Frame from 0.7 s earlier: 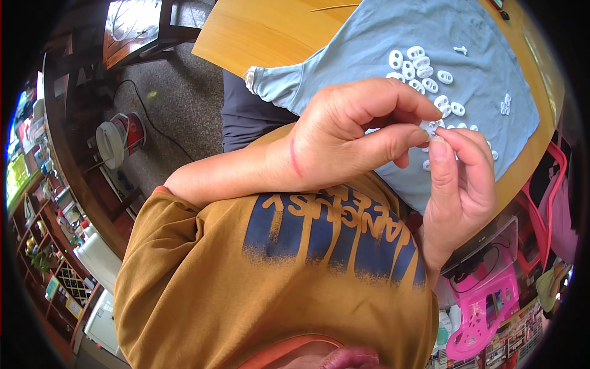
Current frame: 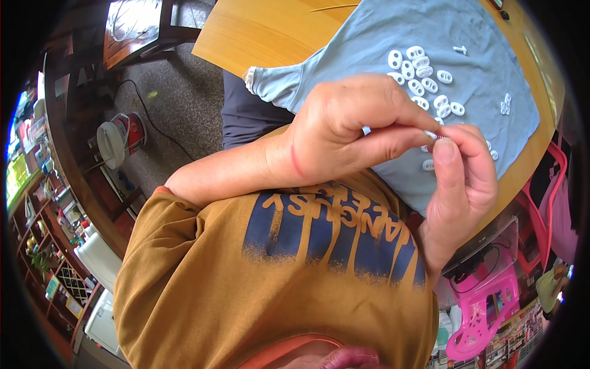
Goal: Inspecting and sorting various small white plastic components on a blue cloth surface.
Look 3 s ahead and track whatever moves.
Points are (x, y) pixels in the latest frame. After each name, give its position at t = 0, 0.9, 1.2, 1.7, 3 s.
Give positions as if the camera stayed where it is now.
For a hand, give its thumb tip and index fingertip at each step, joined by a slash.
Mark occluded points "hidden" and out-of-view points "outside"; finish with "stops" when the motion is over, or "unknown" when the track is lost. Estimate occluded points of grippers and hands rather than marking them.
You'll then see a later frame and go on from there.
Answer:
white plastic cord-lock insert: (431, 135) (429, 125) (412, 126) (411, 120) (442, 145)
left hand: (413, 137)/(434, 122) (421, 130)/(424, 125) (404, 129)/(408, 124) (406, 123)/(408, 117) (435, 140)/(440, 140)
right hand: (438, 140)/(441, 131) (440, 136)/(441, 130) (425, 133)/(429, 137) (483, 134)/(483, 128) (509, 184)/(503, 154)

